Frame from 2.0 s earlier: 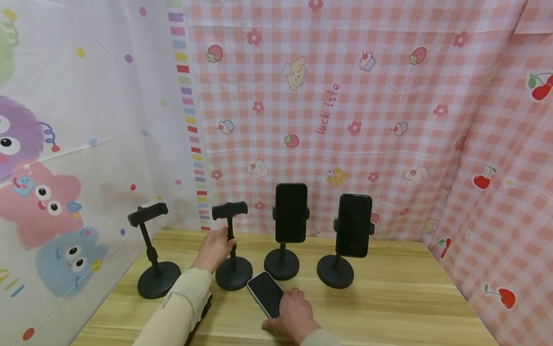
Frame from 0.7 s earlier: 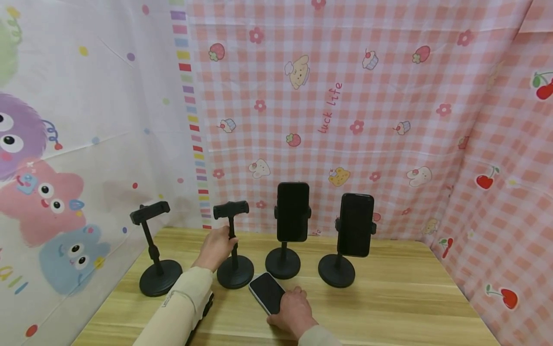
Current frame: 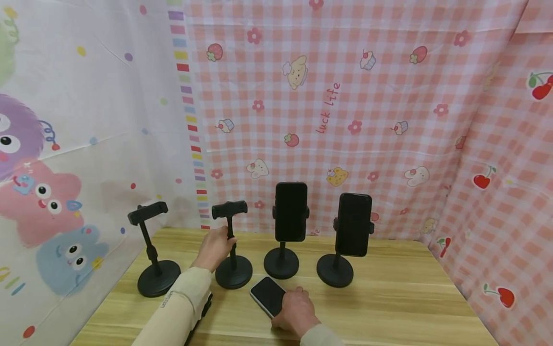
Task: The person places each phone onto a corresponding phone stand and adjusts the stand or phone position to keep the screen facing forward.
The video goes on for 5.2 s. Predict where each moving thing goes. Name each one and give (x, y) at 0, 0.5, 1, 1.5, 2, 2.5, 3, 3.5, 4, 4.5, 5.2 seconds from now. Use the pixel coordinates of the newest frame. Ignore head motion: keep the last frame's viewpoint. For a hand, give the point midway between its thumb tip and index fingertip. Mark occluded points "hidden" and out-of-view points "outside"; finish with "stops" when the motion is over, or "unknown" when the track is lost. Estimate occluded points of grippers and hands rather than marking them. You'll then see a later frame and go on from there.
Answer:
phone with pale blue-white edge: (271, 298) (275, 299) (284, 299) (295, 301) (302, 296) (301, 296) (297, 293) (294, 289) (293, 285) (292, 279) (285, 273)
left hand: (236, 235) (235, 235) (236, 235) (236, 235) (236, 237) (242, 241) (242, 242) (243, 243) (240, 240) (232, 239) (223, 232)
right hand: (280, 307) (284, 310) (293, 312) (304, 314) (308, 309) (307, 309) (304, 308) (301, 303) (299, 298) (296, 290) (288, 284)

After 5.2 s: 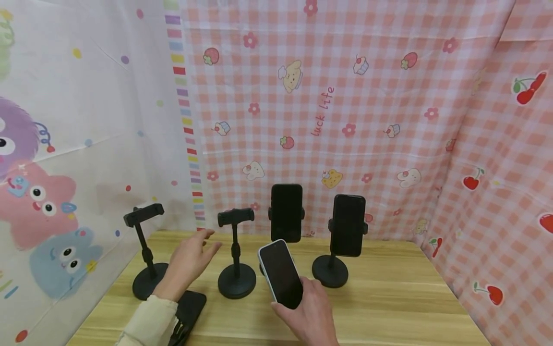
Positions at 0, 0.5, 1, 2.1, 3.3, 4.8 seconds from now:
phone with pale blue-white edge: (281, 274) (276, 265) (271, 261) (251, 241) (239, 222) (243, 215)
left hand: (219, 234) (216, 229) (221, 221) (230, 220) (230, 221) (228, 223)
right hand: (284, 285) (278, 275) (273, 271) (251, 250) (239, 232) (245, 225)

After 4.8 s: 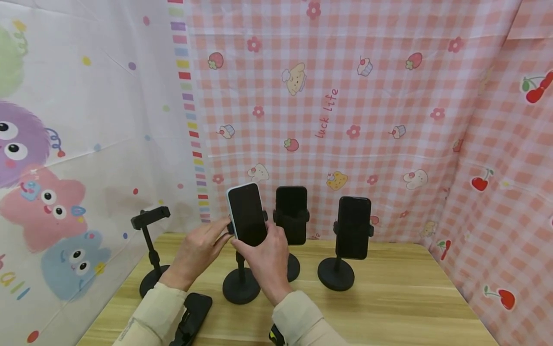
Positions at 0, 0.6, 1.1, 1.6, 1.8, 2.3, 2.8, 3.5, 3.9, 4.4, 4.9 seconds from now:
left hand: (233, 226) (229, 223) (237, 221) (235, 222) (234, 221) (233, 216) stops
right hand: (250, 227) (248, 227) (258, 213) (256, 212) (254, 213) (253, 212) (253, 213) (253, 211) (251, 209) (252, 208) (250, 212)

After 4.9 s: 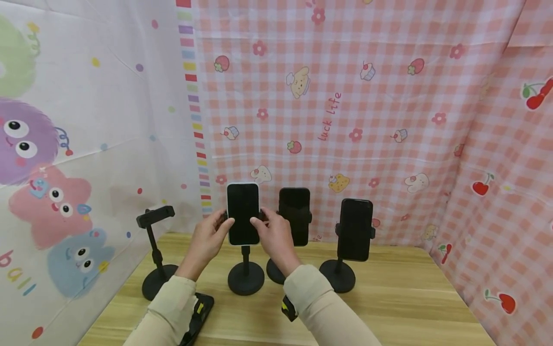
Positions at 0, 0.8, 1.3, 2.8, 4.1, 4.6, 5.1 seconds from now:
left hand: (234, 212) (234, 213) (232, 211) (232, 212) (233, 240) (230, 245) (214, 269)
right hand: (253, 212) (254, 211) (255, 210) (259, 221) (280, 263) (306, 293) (331, 319)

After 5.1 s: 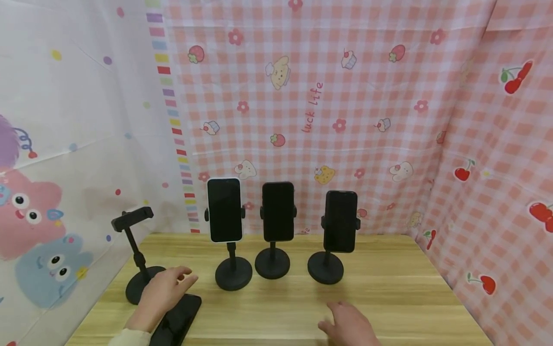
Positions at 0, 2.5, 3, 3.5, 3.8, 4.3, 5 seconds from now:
black phone stand with round base: (138, 259) (134, 258) (144, 255) (157, 257) (165, 259) (182, 265) (209, 277)
left hand: (199, 269) (143, 252) (152, 251) (166, 253) (176, 253) (192, 258) (216, 269)

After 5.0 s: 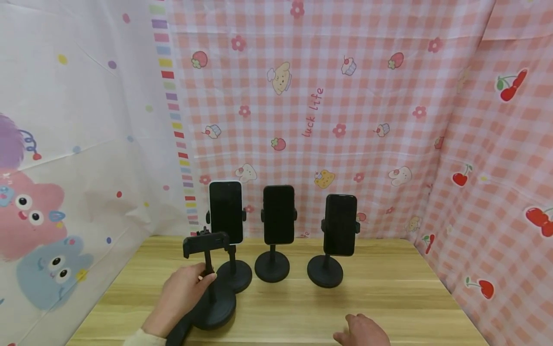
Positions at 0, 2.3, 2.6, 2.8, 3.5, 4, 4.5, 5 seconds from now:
black phone stand with round base: (210, 279) (263, 274) stops
left hand: (217, 271) (265, 269) (266, 268) (266, 269) (262, 274) (254, 278) (237, 282) (210, 291)

